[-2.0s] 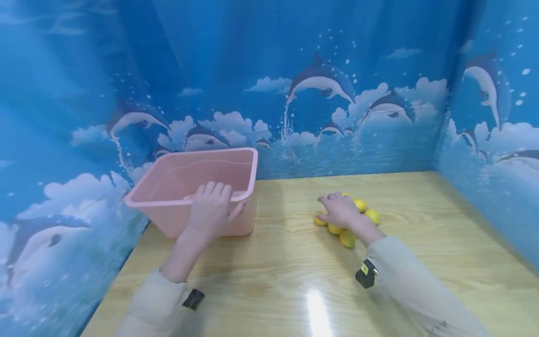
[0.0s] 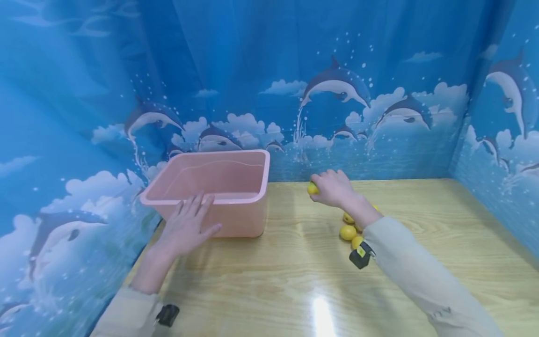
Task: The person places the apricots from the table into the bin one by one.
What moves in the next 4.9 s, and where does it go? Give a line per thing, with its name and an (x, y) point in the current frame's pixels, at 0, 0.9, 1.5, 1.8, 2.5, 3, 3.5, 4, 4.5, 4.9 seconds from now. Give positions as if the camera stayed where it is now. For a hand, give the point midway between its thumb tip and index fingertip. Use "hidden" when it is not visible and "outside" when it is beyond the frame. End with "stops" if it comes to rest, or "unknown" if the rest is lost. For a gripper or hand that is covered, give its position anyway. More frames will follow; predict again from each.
yellow apricot: (313, 188) (270, 175) (250, 181) (246, 185) (238, 195) hidden hidden hidden hidden hidden
right hand: (311, 191) (267, 178) (246, 181) (249, 179) (299, 192) (335, 200) (370, 208) (386, 215) (384, 224) (382, 225)

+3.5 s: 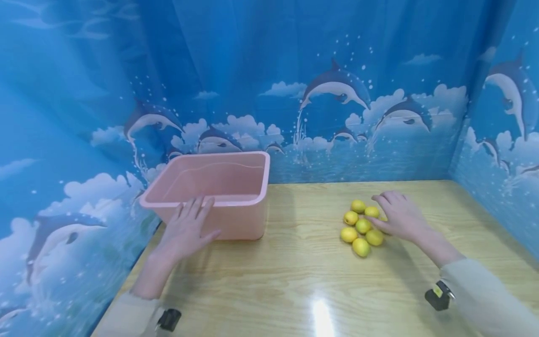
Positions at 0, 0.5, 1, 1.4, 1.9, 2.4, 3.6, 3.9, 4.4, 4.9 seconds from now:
yellow apricot: (385, 225) (385, 225) (385, 225) (386, 225) (388, 224) (384, 217) (334, 196) (313, 192) (280, 187) (255, 184)
right hand: (371, 209) (386, 217) (385, 225) (382, 227) (385, 226) (380, 219) (329, 199) (309, 196) (275, 191) (251, 189)

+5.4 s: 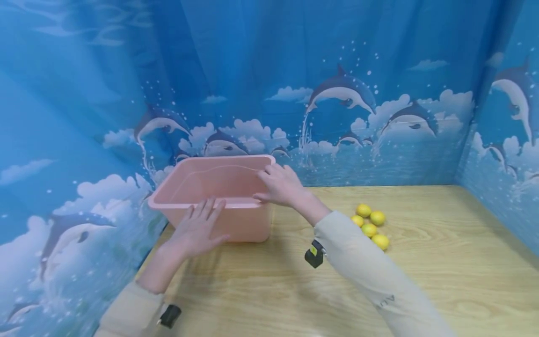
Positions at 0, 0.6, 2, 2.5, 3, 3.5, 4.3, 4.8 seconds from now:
yellow apricot: (377, 217) (377, 217) (377, 217) (377, 216) (374, 219) (379, 220) (373, 209) (355, 203)
right hand: (254, 187) (291, 193) (376, 212) (378, 217) (376, 220) (376, 222) (369, 211) (352, 206)

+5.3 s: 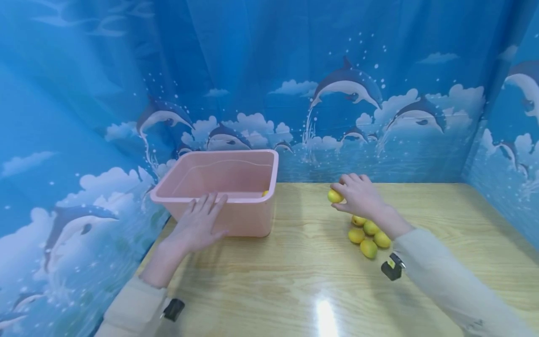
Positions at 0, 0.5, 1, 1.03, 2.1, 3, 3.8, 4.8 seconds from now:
yellow apricot: (335, 196) (315, 187) (294, 178) (292, 177) hidden hidden hidden hidden
right hand: (332, 199) (311, 189) (289, 180) (288, 180) (246, 181) (285, 190) (348, 207) (383, 230)

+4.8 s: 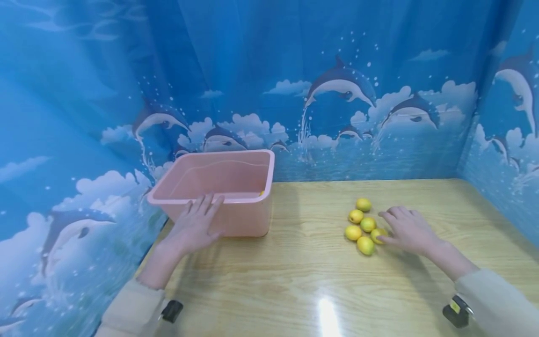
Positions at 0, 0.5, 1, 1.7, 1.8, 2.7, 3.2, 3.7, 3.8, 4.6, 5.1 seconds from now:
yellow apricot: (380, 236) (380, 236) (381, 237) (382, 225) (378, 221) (341, 201) (310, 190) (280, 181) (274, 179) (250, 187) (242, 190)
right hand: (379, 227) (378, 237) (381, 239) (382, 227) (379, 223) (341, 203) (308, 193) (278, 183) (273, 182) (249, 182) (264, 180)

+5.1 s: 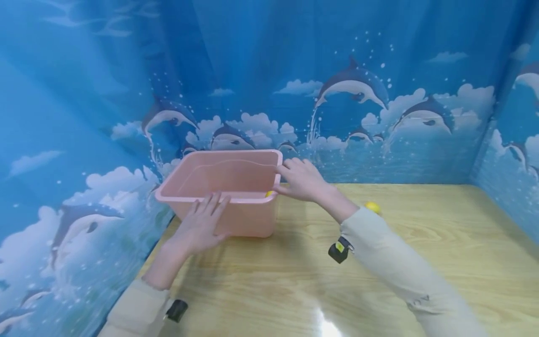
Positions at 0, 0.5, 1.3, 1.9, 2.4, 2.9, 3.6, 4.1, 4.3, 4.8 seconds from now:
yellow apricot: (376, 229) (376, 229) (376, 229) (376, 229) (376, 229) (377, 229) (377, 230) (379, 226) (374, 222) (366, 216)
right hand: (272, 180) (309, 188) (360, 202) (378, 216) (380, 226) (377, 230) (376, 231) (377, 227) (374, 224) (363, 217)

